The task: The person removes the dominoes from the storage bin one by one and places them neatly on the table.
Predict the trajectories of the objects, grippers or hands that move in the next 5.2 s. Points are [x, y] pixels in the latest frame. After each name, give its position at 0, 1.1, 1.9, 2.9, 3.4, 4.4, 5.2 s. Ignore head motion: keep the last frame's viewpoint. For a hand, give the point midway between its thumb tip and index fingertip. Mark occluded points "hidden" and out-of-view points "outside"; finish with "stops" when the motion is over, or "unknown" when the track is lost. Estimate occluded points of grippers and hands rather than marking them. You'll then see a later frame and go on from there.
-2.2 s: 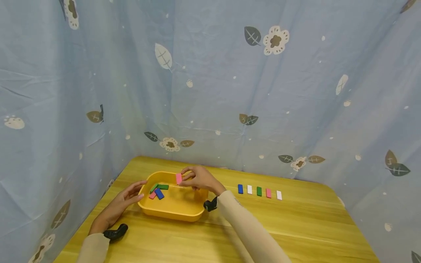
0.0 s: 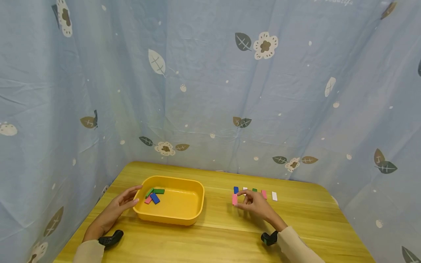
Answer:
right hand: [234, 201] [236, 205] [238, 200] [206, 179] [187, 176] [159, 184] [159, 190]

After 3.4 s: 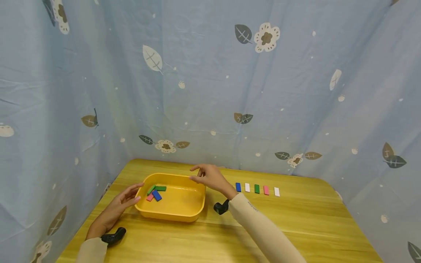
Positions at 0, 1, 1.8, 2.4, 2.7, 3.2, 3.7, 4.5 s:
dark green domino: [160, 188] [160, 188] [160, 188] [160, 189] [160, 190] [161, 192] [167, 190] [181, 182]
right hand: [187, 175] [160, 184] [160, 188] [161, 193] [160, 194] [159, 194] [165, 191] [178, 184]

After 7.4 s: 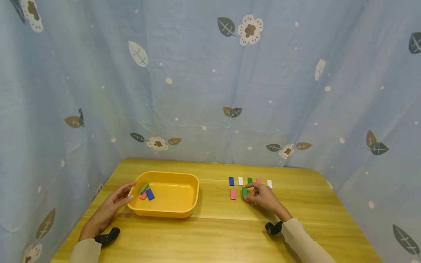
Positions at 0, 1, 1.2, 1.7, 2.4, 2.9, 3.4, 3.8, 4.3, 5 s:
right hand: [242, 193] [239, 196] [239, 196] [241, 193] [215, 176] [192, 173] [175, 174] [166, 177] [161, 178] [156, 186]

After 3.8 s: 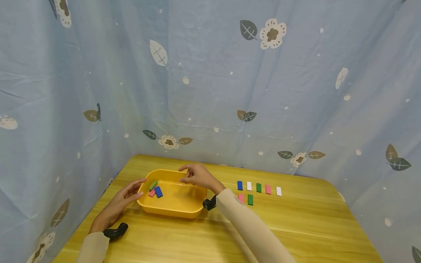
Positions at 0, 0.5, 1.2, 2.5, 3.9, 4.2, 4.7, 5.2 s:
blue domino: [159, 192] [159, 192] [159, 192] [159, 192] [171, 180] [184, 174] [208, 176] [234, 180]
right hand: [176, 177] [171, 177] [166, 185] [161, 187] [170, 181] [183, 176] [207, 178] [233, 182]

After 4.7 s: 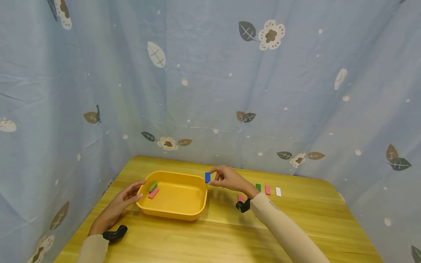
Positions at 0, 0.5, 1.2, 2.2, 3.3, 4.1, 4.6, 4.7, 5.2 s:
blue domino: [208, 178] [234, 181] [254, 193] [260, 201] stops
right hand: [206, 179] [233, 184] [252, 195] [259, 203] [239, 185] [199, 178] [180, 178] [178, 179] [166, 182]

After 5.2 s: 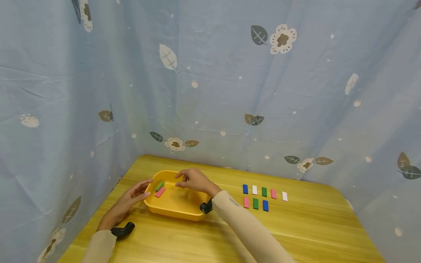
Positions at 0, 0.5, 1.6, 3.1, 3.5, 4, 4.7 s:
light green domino: [160, 186] [160, 186] [162, 190] [169, 191] [169, 192] [172, 191] [191, 179]
right hand: [173, 182] [163, 185] [160, 194] [171, 197] [167, 192] [170, 192] [189, 181]

